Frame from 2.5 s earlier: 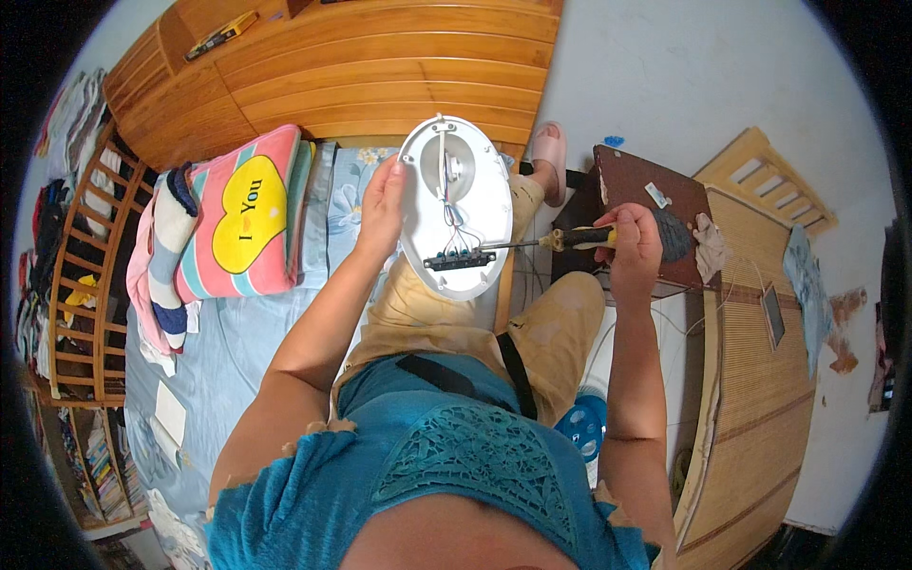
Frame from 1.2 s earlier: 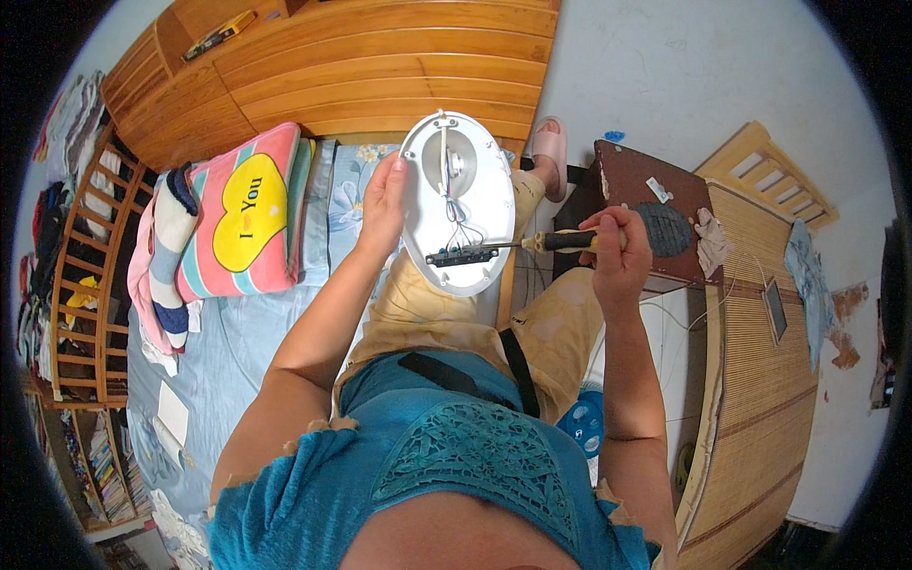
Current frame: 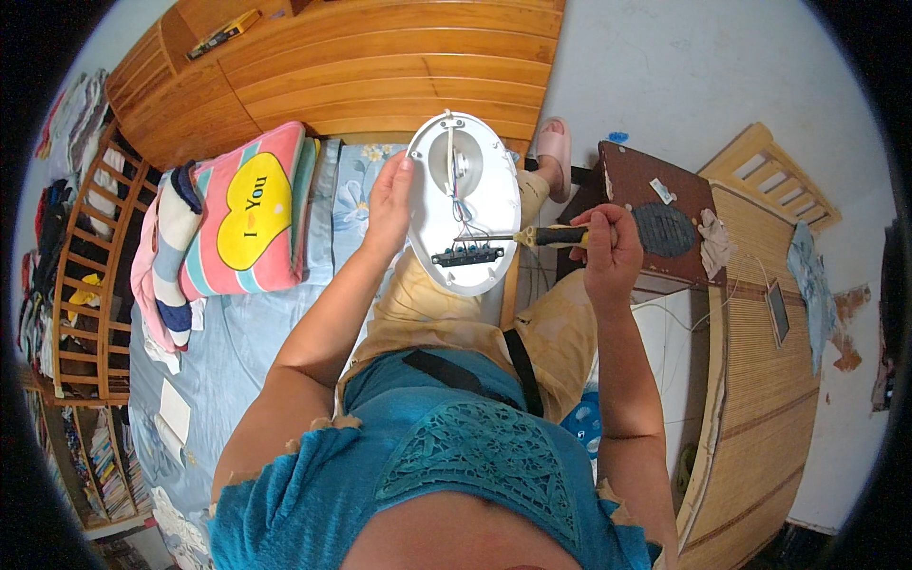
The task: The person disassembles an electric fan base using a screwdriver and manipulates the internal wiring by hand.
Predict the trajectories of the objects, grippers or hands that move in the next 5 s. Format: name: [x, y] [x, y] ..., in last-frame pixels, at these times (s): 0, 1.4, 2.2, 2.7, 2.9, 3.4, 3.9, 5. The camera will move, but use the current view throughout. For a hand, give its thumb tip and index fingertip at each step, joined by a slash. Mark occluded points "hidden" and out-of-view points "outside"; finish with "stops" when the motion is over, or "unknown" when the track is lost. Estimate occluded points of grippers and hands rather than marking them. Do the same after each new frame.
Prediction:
black and yellow screwdriver: [539, 237] [532, 245] [555, 207] [535, 186] [536, 185] [546, 196] [562, 185] [567, 162]
left hand: [406, 162]/[420, 153] [392, 167]/[403, 160] [398, 173]/[412, 163] [402, 173]/[415, 165] [401, 172]/[416, 165] [420, 132]/[429, 118] [436, 139]/[450, 122] [433, 147]/[446, 137]
right hand: [599, 216]/[589, 215] [550, 272]/[565, 263] [597, 239]/[602, 227] [578, 206]/[581, 196] [587, 204]/[585, 195] [606, 212]/[601, 202] [634, 202]/[623, 192] [644, 174]/[630, 167]

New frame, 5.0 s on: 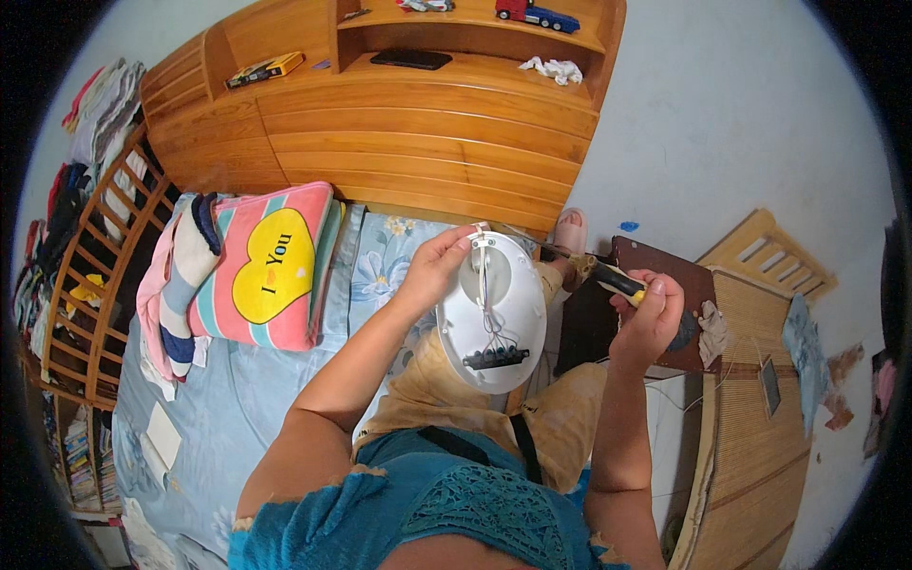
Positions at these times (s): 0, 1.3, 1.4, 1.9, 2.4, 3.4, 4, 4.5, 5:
white electric fan with open oval base: [490, 309] [482, 320] [478, 321] stops
left hand: [470, 242]/[482, 233] [478, 251]/[479, 247] [477, 252]/[477, 247] [475, 246]/[478, 242] [474, 243]/[482, 237] [471, 248]/[484, 241] [465, 250]/[463, 238] [468, 252]/[472, 236] [468, 252]/[474, 240]
right hand: [662, 283]/[650, 276] [493, 233]/[484, 231] [492, 235]/[482, 231] [492, 227]/[482, 225] [489, 241]/[487, 232] [494, 225]/[478, 216] [479, 231]/[473, 229] [484, 237]/[477, 231] [480, 235]/[479, 234]

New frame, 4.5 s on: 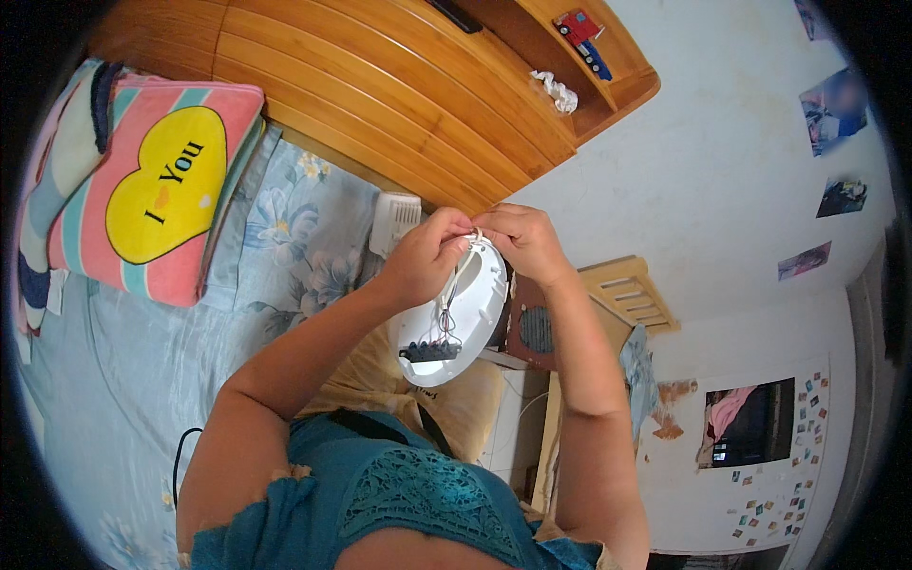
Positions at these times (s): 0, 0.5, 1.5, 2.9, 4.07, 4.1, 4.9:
white electric fan with open oval base: [450, 312] [448, 311] [466, 306] [461, 310] [455, 304] [452, 303] [444, 278]
black and yellow screwdriver: hidden hidden [530, 291] [523, 300] [537, 316] [536, 318] [500, 357]
left hand: [462, 242]/[466, 225] [462, 242]/[464, 230] [488, 264]/[499, 239] [483, 255]/[495, 238] [459, 237]/[464, 227] [455, 234]/[460, 225] [454, 187]/[455, 187]
right hand: [482, 232]/[478, 224] [480, 229]/[471, 225] [513, 245]/[513, 241] [505, 247]/[502, 245] [518, 228]/[509, 238] [521, 231]/[512, 238] [497, 292]/[479, 288]

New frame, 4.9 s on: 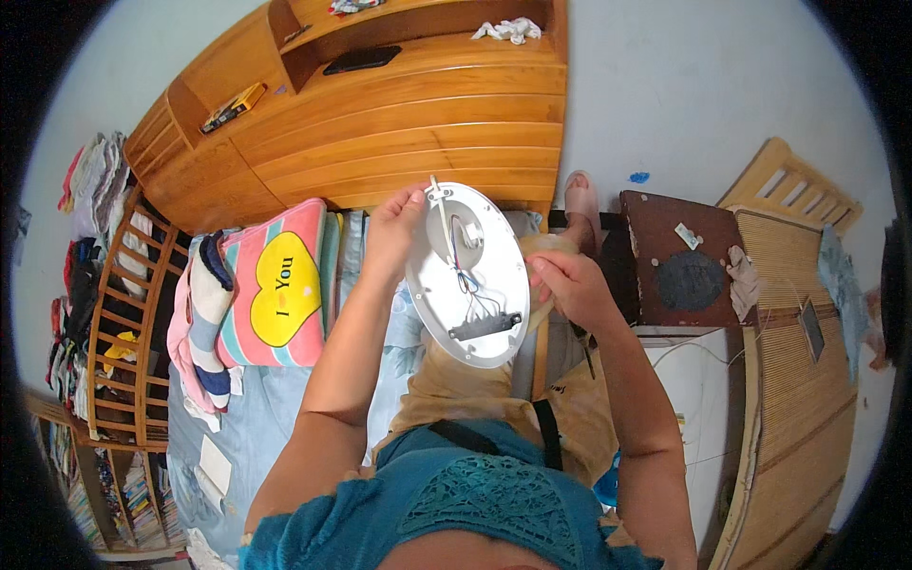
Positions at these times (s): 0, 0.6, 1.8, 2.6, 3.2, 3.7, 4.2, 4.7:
white electric fan with open oval base: [467, 274] [467, 275] [458, 296] [469, 223] [463, 209] stops
black and yellow screwdriver: [583, 336] [579, 340] hidden [576, 286] stops
left hand: [422, 192]/[435, 188] [422, 194]/[434, 188] [431, 226]/[434, 215] [444, 137]/[450, 140] [435, 125]/[441, 129] stops
right hand: [539, 262]/[529, 266] [532, 267]/[526, 267] [523, 295]/[526, 291] [533, 210]/[530, 216] [526, 217]/[523, 214] stops

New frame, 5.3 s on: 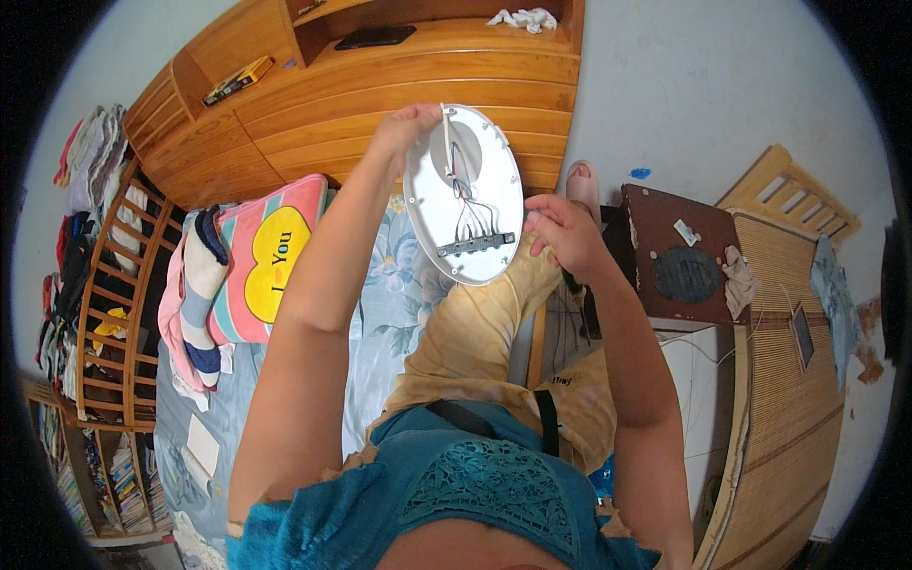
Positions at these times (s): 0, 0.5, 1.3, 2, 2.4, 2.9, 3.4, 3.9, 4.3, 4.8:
white electric fan with open oval base: [463, 194] [454, 214] [450, 224] [442, 225] [444, 229] [453, 231] [462, 192] [463, 170] stops
black and yellow screwdriver: [573, 282] [572, 302] [568, 315] hidden hidden hidden [559, 306] [559, 306] [559, 308] [560, 314]
left hand: [440, 111]/[446, 113] [424, 128]/[432, 127] [419, 128]/[435, 133] [423, 137]/[430, 136] [429, 139]/[439, 142] [447, 138]/[455, 142] [447, 104]/[453, 111] [443, 89]/[448, 95] stops
right hand: [534, 217]/[527, 208] [524, 237]/[517, 229] [515, 250]/[510, 245] [500, 252]/[501, 250] [501, 259]/[502, 257] [509, 264]/[509, 261] [526, 244]/[523, 221] [526, 246]/[522, 221] stops

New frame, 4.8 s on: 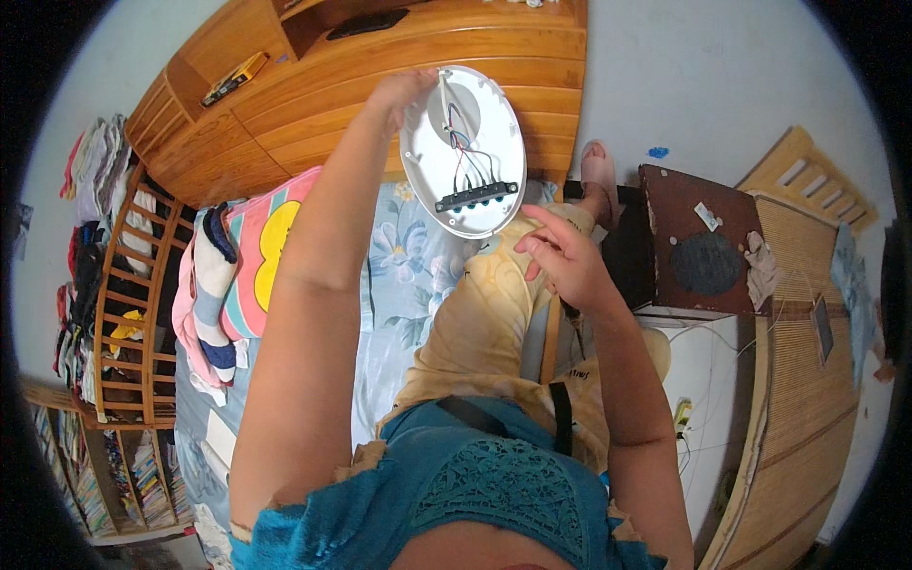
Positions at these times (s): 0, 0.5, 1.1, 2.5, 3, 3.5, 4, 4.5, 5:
white electric fan with open oval base: [463, 152] [460, 153] [460, 154] [468, 209] [471, 233] [467, 249] [470, 270] [465, 300] [457, 302]
black and yellow screwdriver: [570, 309] [572, 314] [575, 318] [580, 354] hidden hidden hidden [549, 243] [518, 242]
left hand: [436, 72]/[443, 78] [432, 74]/[439, 79] [432, 70]/[440, 75] [438, 118]/[446, 119] [444, 139]/[454, 141] [434, 158]/[451, 155] [440, 187]/[461, 173] [441, 234]/[461, 219] [431, 243]/[446, 234]
right hand: [533, 243]/[525, 212] [533, 248]/[527, 219] [533, 252]/[527, 226] [531, 299]/[520, 287] [526, 322]/[521, 316] [525, 330]/[523, 324] [550, 295]/[543, 292] [469, 208]/[455, 200] [453, 219]/[448, 226]

